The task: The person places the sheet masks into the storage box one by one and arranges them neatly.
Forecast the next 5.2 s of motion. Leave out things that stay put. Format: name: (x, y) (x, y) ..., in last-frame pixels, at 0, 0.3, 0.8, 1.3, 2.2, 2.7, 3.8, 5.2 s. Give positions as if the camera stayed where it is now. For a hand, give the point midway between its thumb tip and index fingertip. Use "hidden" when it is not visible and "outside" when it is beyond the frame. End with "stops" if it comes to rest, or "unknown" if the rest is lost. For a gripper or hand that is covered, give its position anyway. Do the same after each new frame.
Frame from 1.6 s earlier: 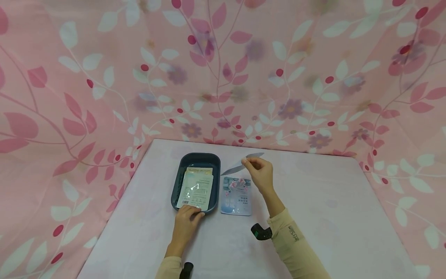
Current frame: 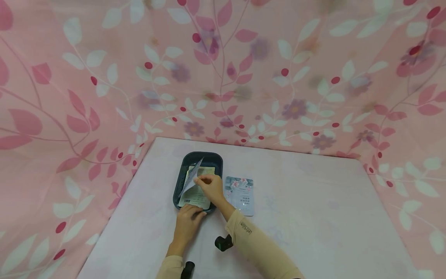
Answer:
blue floral sheet mask packet: (192, 177) (197, 180) (197, 187) stops
right hand: (194, 180) (202, 188) (204, 192) (228, 197) (254, 214) (251, 215) (248, 217) (253, 209)

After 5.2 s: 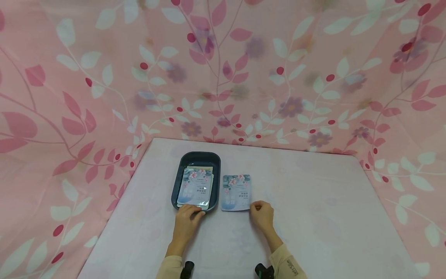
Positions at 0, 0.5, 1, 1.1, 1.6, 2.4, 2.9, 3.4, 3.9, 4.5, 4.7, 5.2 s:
blue floral sheet mask packet: (236, 192) (238, 191) (238, 194) (238, 195) (238, 194) (237, 187) (237, 182) (221, 170) (204, 166) (189, 175) (191, 181) (196, 184)
right hand: (251, 207) (255, 201) (256, 206) (256, 207) (253, 209) (247, 193) (243, 181) (225, 165) (207, 160) (191, 170) (194, 177) (203, 190)

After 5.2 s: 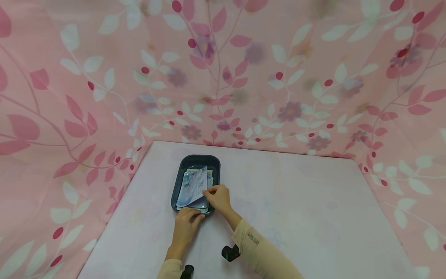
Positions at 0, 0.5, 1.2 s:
right hand: (203, 193) (208, 195) (228, 203)

